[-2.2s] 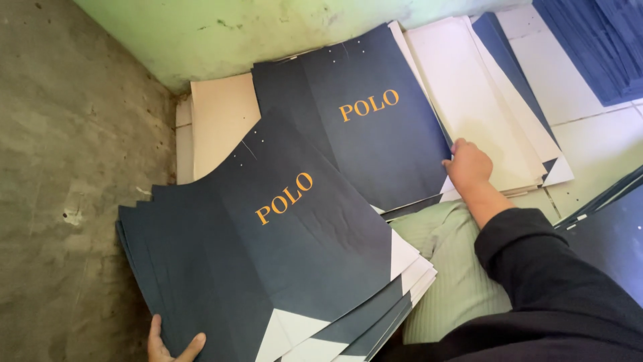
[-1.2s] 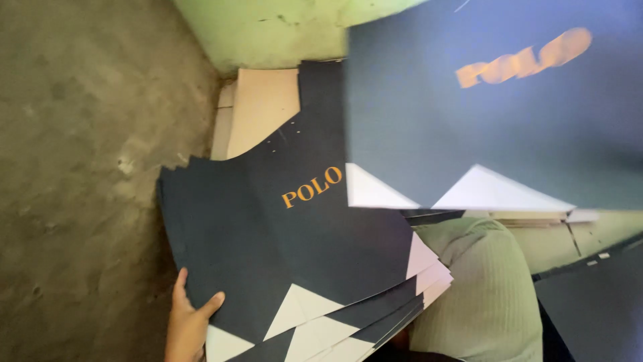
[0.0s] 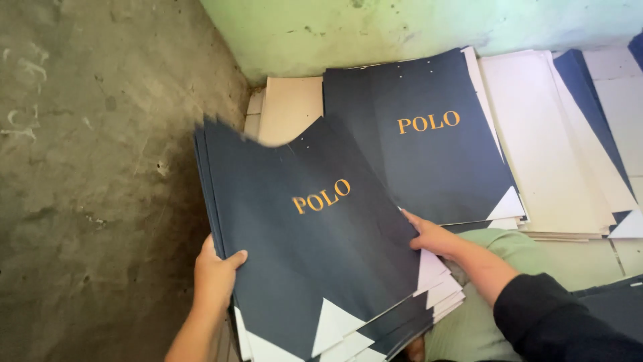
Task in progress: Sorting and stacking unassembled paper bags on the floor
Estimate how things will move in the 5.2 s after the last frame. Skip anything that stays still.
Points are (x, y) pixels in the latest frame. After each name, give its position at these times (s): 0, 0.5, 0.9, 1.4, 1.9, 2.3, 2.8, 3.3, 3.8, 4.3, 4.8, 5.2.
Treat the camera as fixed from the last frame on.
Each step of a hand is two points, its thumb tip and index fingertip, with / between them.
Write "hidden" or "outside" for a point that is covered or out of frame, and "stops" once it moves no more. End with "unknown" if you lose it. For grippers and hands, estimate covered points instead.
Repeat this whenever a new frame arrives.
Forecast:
bundle of navy POLO paper bags: (316, 236) (298, 130) (408, 72) (446, 104) (450, 150) (428, 100) (425, 108) (398, 100) (398, 204) (407, 210) (432, 205) (505, 198)
left hand: (240, 258)/(226, 232) (230, 287)/(208, 255) (302, 173)/(290, 155) (312, 164)/(301, 139) (305, 173)/(284, 141) (321, 184)/(311, 166) (332, 195)/(328, 181) (312, 169)/(299, 158) (302, 234)/(302, 226) (318, 248)/(317, 232) (339, 243)/(335, 219) (368, 188)/(370, 181)
right hand: (418, 246)/(402, 211) (459, 170)/(453, 171) (554, 142)/(583, 118) (558, 148)/(566, 133) (582, 165)/(598, 133) (525, 174)/(534, 165) (496, 195)/(502, 191) (486, 178)/(500, 166) (487, 231)/(477, 218) (492, 269)/(473, 257) (492, 272)/(484, 261) (559, 293)/(550, 282)

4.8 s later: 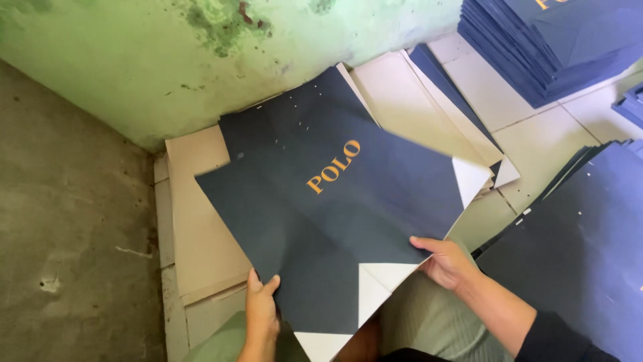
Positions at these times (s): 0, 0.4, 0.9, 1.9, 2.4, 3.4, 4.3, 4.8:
bundle of navy POLO paper bags: (337, 211) (403, 173) (440, 142) (451, 115) (439, 116) (449, 113) (427, 111) (427, 111)
stack of flat navy POLO paper bags: (286, 116) (286, 116) (310, 177) (289, 193) (276, 209) (286, 202) (281, 200) (260, 186)
navy POLO paper bag: hidden hidden (314, 176) (294, 193) (280, 208) (288, 200) (281, 197) (260, 184)
left hand: (276, 283)/(266, 260) (276, 221)/(282, 209) (280, 240)/(271, 245) (241, 275)/(236, 267) (229, 298)/(226, 294) (237, 293)/(227, 291) (224, 274)/(214, 270) outside
right hand: (416, 244)/(408, 236) (477, 234)/(469, 227) (502, 218)/(485, 212) (522, 180)/(515, 179) (494, 163)/(490, 164) (511, 151)/(542, 148) (359, 232)/(356, 204) (325, 327)/(338, 302)

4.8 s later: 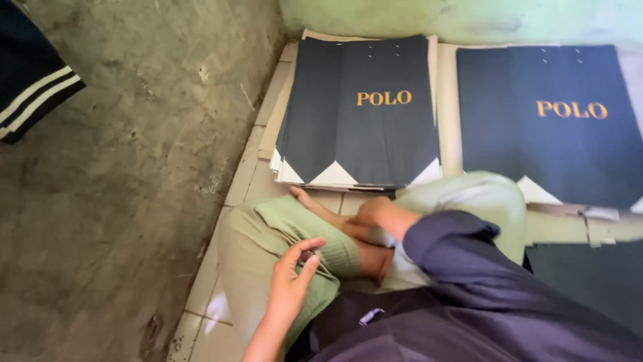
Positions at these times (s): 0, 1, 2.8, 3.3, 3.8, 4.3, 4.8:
thick pile of navy paper bags: (593, 282) (593, 282) outside outside outside outside hidden
left hand: (317, 262)/(322, 243) (339, 203)/(329, 189) unknown
right hand: (349, 222)/(366, 216) (359, 205)/(382, 183) (602, 285)/(608, 272) (605, 281)/(614, 268) (541, 241)/(582, 246) (472, 159)/(476, 158) (426, 165)/(446, 165)

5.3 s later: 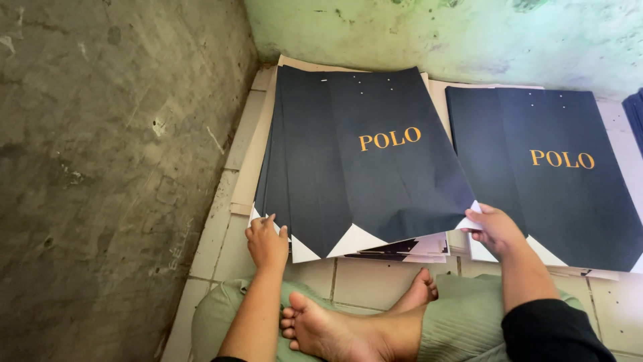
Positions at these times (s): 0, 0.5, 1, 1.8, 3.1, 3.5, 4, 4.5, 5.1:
navy POLO paper bag: (367, 156) (463, 170) (529, 178) (516, 163) stops
navy POLO paper bag: hidden (335, 157) (335, 157) (353, 156) (384, 74) (388, 73) (403, 79) (403, 87) (382, 142)
left hand: (285, 229)/(274, 218) (278, 230)/(270, 216) (286, 234)/(262, 212) (291, 240)/(282, 224) (302, 229)/(296, 236) (302, 231)/(303, 231) (304, 229)/(300, 232) (304, 230)/(303, 225) (320, 238)/(313, 229)
right hand: (466, 211)/(468, 205) (573, 241)/(570, 240) (631, 252)/outside (446, 256)/(440, 245) (451, 213)/(441, 201) (454, 215)/(443, 201) (461, 205)/(445, 203) (459, 205)/(444, 194) (465, 211)/(467, 214)

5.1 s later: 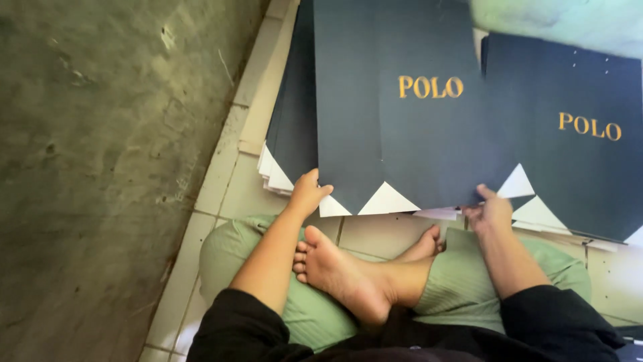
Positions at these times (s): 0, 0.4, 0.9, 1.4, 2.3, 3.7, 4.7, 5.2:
navy POLO paper bag: (407, 101) (402, 114) (392, 115) (391, 117) (378, 119) (375, 115) outside outside
left hand: (331, 190)/(325, 180) (333, 192)/(324, 182) (332, 193)/(323, 183) (332, 193)/(324, 180) (332, 193)/(325, 184) (326, 170)/(334, 159) (317, 171)/(322, 162) (298, 170)/(290, 162)
right hand: (484, 183)/(485, 187) (402, 194)/(403, 162) (376, 194)/(377, 169) (378, 192)/(381, 166) (377, 192)/(383, 168) (445, 170)/(446, 181) outside outside

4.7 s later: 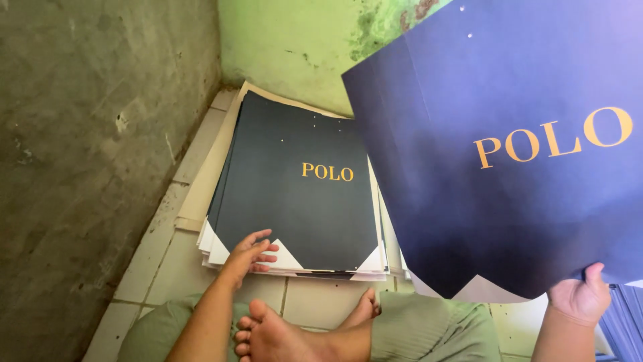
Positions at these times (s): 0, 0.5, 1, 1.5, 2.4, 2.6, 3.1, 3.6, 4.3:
navy POLO paper bag: (512, 161) (544, 175) (495, 206) (481, 193) (524, 213) stops
navy POLO paper bag: (301, 183) (301, 183) (301, 183) (301, 183) (335, 192) (335, 189) (346, 131) (364, 130) (382, 131)
left hand: (265, 242)/(270, 232) (245, 242)/(237, 234) (242, 252)/(229, 232) (233, 243)/(218, 228) (260, 254)/(258, 236) (261, 252)/(261, 233) (252, 245)/(255, 230) (255, 247)/(258, 229) (258, 249)/(262, 232)
right hand: (598, 267)/(596, 240) (623, 277)/(627, 268) (473, 260)/(462, 244) (439, 278)/(429, 250) (413, 256)/(413, 249) (404, 250)/(407, 241) (431, 243)/(427, 232) (433, 242)/(431, 239) (434, 242)/(429, 230)

